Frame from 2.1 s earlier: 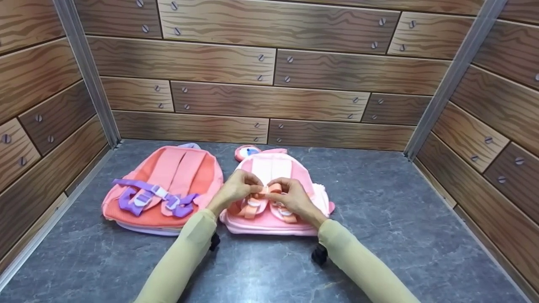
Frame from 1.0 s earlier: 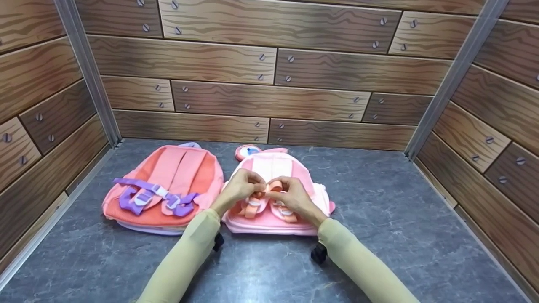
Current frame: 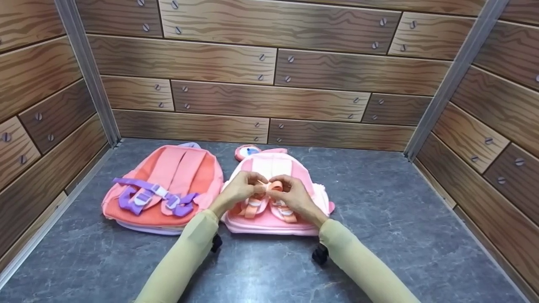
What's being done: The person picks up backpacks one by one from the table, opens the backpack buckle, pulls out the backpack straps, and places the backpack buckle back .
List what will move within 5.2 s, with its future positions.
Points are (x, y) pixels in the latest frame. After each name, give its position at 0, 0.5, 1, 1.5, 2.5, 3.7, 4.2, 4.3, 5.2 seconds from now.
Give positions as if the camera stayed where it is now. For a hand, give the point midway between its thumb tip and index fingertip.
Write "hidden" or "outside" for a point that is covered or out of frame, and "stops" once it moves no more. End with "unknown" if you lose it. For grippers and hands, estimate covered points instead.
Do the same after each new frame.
right hand: (277, 190) (278, 189) (281, 187) (281, 189) (280, 191) (292, 183) (294, 178) (296, 177) (307, 181)

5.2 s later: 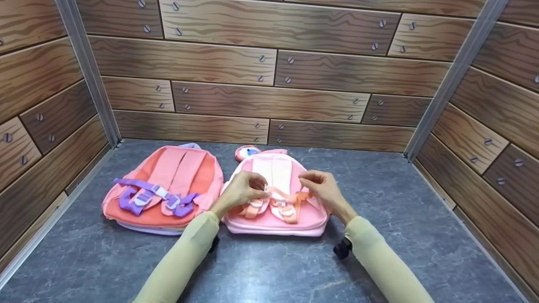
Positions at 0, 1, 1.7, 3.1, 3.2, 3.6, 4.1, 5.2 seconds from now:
left hand: (277, 195) (278, 191) (281, 191) (283, 190) stops
right hand: (307, 182) (292, 187) (278, 192) (287, 187) (286, 186) (285, 187) (287, 187) (289, 187)

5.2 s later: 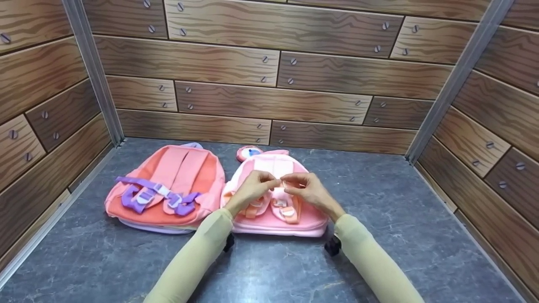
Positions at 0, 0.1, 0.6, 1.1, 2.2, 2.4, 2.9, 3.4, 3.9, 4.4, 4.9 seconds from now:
right hand: (291, 187) (290, 187) (293, 187) (292, 187) (296, 190) (296, 189) (299, 186) (304, 185) (307, 186) (310, 190) (308, 191)

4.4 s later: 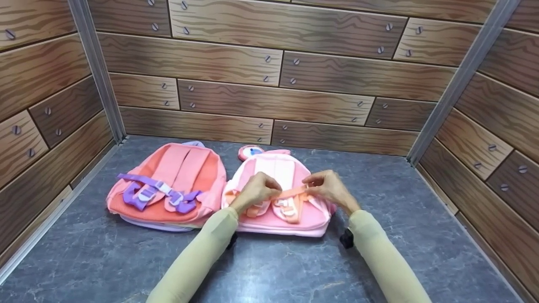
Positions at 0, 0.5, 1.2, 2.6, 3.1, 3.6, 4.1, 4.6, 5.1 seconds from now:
light pink backpack with orange straps: (277, 195) (277, 195) (276, 196) (276, 195) (276, 195) (275, 195) (279, 195) (288, 195) (290, 195)
left hand: (288, 195) (288, 197) (289, 188) (261, 186) (248, 196) (245, 199) (250, 201) (260, 204) (261, 205)
right hand: (312, 190) (310, 191) (311, 190) (320, 194) (325, 205) (325, 209) (329, 210) (340, 212) (342, 213)

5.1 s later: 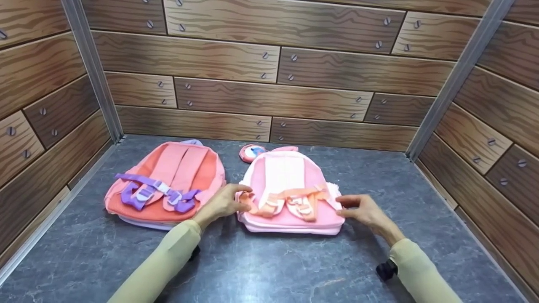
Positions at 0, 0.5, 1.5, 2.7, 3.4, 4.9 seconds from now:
light pink backpack with orange straps: (289, 193) (298, 193) (329, 195) (356, 195) (363, 195) (362, 194)
left hand: (260, 203) (265, 196) (298, 207) (327, 206) (332, 206) (283, 195)
right hand: (342, 209) (349, 208) (381, 208) (408, 207) (414, 206) (352, 190)

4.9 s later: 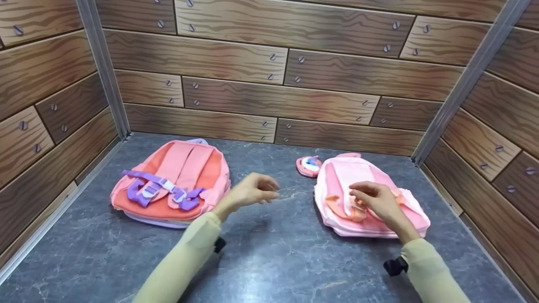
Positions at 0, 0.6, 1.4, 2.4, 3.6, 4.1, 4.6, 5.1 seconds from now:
coral backpack with purple straps: (174, 183) (174, 183) (174, 183) (174, 183) (197, 185) (215, 186) (230, 187) (239, 189)
left hand: (287, 196) (250, 193) (204, 182) (155, 174) (176, 185) (191, 192) (206, 194) (215, 196)
right hand: (357, 193) (327, 196) (286, 207) (241, 211) (249, 205) (267, 207) (284, 207) (294, 208)

